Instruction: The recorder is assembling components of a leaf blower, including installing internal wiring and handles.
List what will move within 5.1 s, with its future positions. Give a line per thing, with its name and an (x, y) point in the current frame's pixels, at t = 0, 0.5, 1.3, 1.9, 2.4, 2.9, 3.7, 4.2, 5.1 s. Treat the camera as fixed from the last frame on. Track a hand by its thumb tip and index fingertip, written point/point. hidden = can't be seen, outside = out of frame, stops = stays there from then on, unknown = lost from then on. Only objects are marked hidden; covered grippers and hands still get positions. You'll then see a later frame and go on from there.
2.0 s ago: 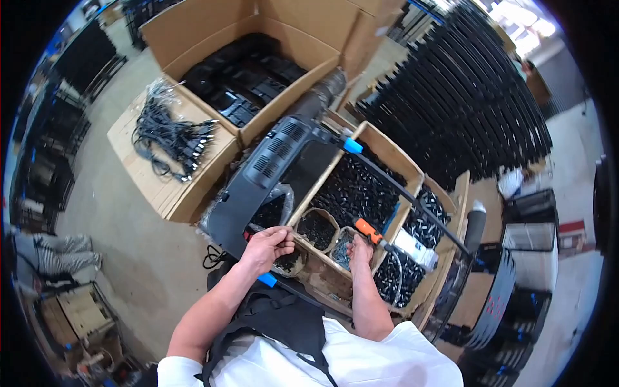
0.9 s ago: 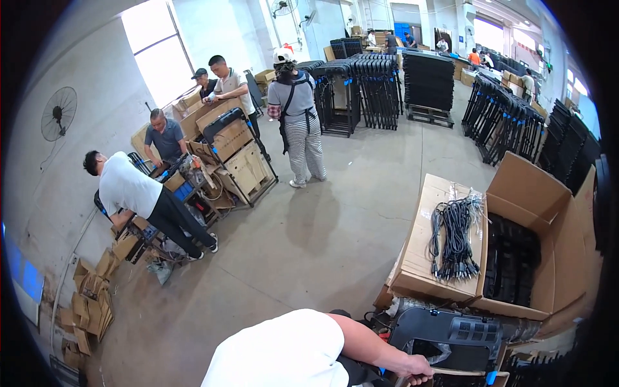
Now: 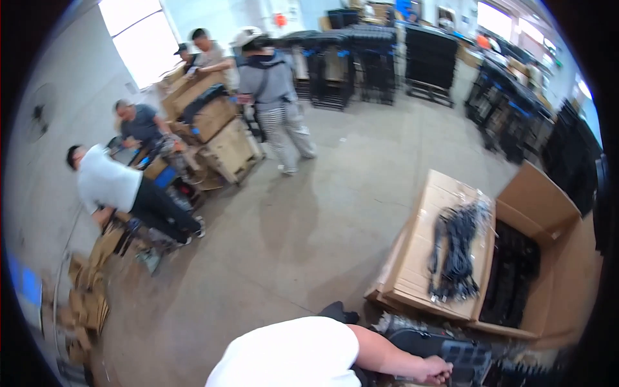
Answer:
orange pneumatic screwdriver: hidden outside outside (488, 376) (497, 361) (494, 373) (473, 385) (483, 378) (493, 361)
left hand: (453, 368)/(449, 377) (445, 375)/(444, 382) (432, 385)/outside (444, 370)/(441, 376) (452, 363)/(448, 370) (458, 352)/(455, 360) (459, 349)/(462, 355) (438, 375)/(435, 382) (422, 373)/(420, 379)
right hand: outside outside (481, 376)/(492, 381) (489, 362)/(500, 364) (493, 349)/(502, 349) (492, 358)/(504, 359) (473, 371)/(485, 372) (482, 364)/(493, 366) (488, 348)/(497, 348)

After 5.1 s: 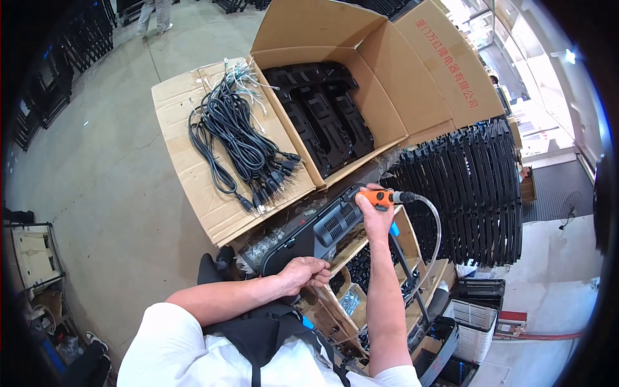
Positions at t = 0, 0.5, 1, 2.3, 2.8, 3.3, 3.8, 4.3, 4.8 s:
orange pneumatic screwdriver: (378, 198) (371, 269) (361, 276) (342, 257) (331, 249) (343, 279) (338, 282) (328, 275) (318, 267)
left hand: (323, 263)/(328, 267) (306, 243)/(313, 250) (302, 245)/(310, 248) (302, 267)/(309, 271) (297, 262)/(303, 265) (288, 249)/(297, 254) (287, 250)/(297, 254) (287, 252)/(298, 252) (290, 257)/(296, 264)
right hand: (360, 196)/(370, 187) (352, 266)/(368, 247) (344, 275)/(360, 257) (324, 256)/(339, 238) (311, 250)/(321, 233) (324, 279)/(339, 257) (319, 283)/(334, 262) (309, 275)/(326, 255) (298, 267)/(306, 252)

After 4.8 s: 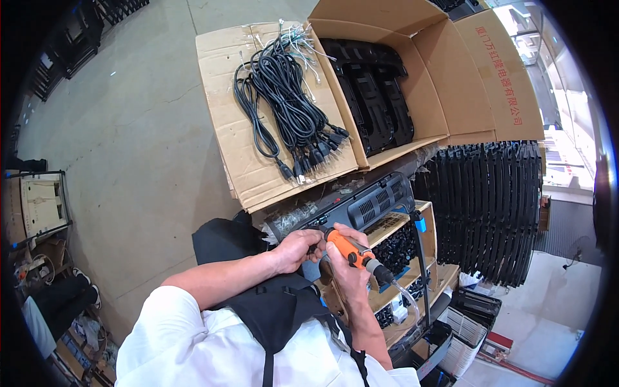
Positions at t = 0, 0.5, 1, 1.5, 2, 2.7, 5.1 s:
orange pneumatic screwdriver: (350, 251) (395, 289) (343, 373) (327, 344) (328, 305) hidden hidden
black frame with vented housing and power cord: (351, 210) (351, 210) (351, 210) (343, 211) (344, 214) (341, 224) hidden
left hand: (319, 235)/(324, 242) (319, 241)/(327, 244) (380, 260)/(378, 265) (325, 315)/(314, 302) (328, 301)/(308, 294) (328, 293)/(318, 289) (132, 105)/(151, 109)
right hand: (330, 247)/(341, 233) (370, 291)/(391, 276) (327, 371)/(337, 367) (322, 336)/(319, 332) (323, 298)/(317, 292) (395, 294)/(394, 287) unknown

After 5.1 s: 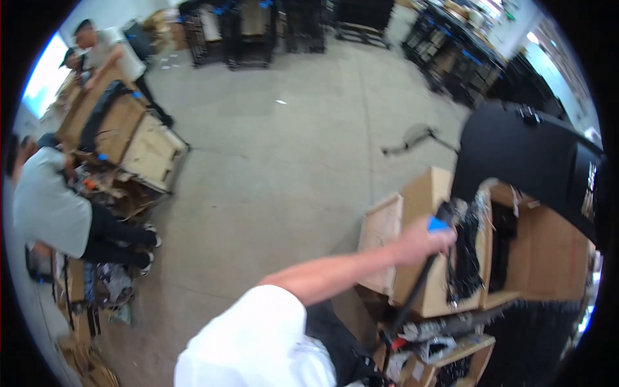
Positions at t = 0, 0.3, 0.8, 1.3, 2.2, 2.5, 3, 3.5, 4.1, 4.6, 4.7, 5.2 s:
black frame with vented housing and power cord: (546, 155) (551, 203) (448, 265) (427, 238) (429, 248) stops
left hand: (454, 238)/(450, 241) (442, 199)/(440, 197) (412, 209)/(415, 200) (399, 193)/(398, 181) (319, 247)/(316, 245) (344, 265)/(342, 263) (302, 298)/(298, 293) (335, 347)/(334, 341) (359, 378)/(357, 372) (355, 373)/(351, 369) (345, 382)/(340, 378) outside

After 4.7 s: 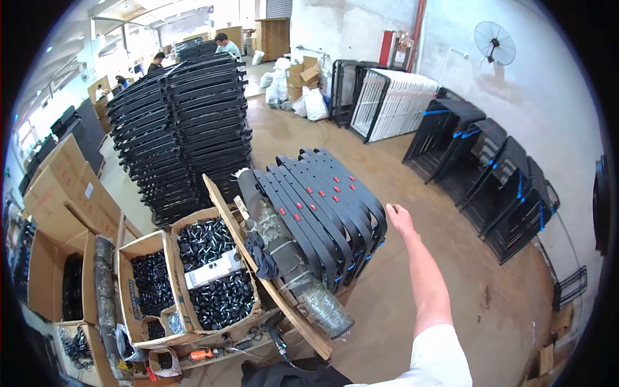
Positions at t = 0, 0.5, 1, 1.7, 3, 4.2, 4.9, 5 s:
black tubular frame with blue clips: (352, 179) (365, 175) (420, 231) (414, 287) (87, 341) (96, 325) (91, 329) (95, 321)
black pneumatic drill: (276, 336) (276, 336) (276, 336) (276, 336) (276, 336) (273, 335) (299, 366) (312, 367)
left hand: outside outside (351, 307)/(347, 301) (420, 324)/(414, 332) (113, 351)/(115, 350) (110, 348)/(109, 344) (212, 371)/(209, 361) (215, 358)/(212, 350)
right hand: (386, 205)/(389, 206) (389, 194)/(390, 203) (428, 262)/(426, 274) (407, 340)/(398, 347) (262, 332)/(259, 335) (278, 331)/(285, 326) (303, 376)/(312, 375) (316, 378)/(326, 379)

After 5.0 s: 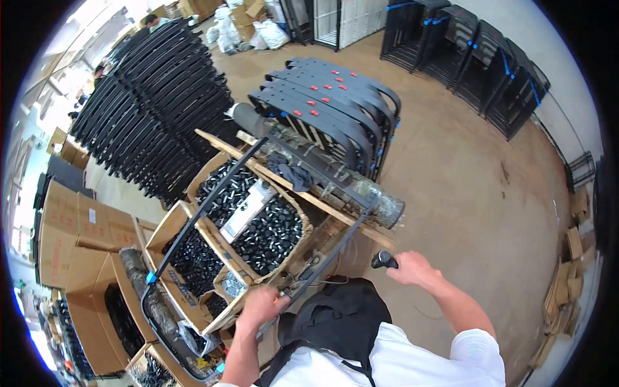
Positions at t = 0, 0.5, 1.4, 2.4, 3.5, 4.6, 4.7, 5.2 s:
black pneumatic drill: (386, 260) (397, 200) (389, 199) (293, 126) (258, 110) (204, 153) (187, 177) (171, 199)
left hand: (288, 296)/(282, 290) (397, 179)/(405, 178) (390, 190)/(393, 190) (292, 112)/(300, 119) (252, 97)/(261, 102) (194, 142)/(204, 145) (179, 163)/(188, 165) (164, 187)/(172, 188)
right hand: (392, 273)/(400, 271) (393, 211)/(399, 206) (387, 219)/(394, 222) (294, 142)/(306, 149) (260, 120)/(270, 123) (208, 167)/(220, 164) (191, 186)/(204, 184) (176, 208)/(187, 205)

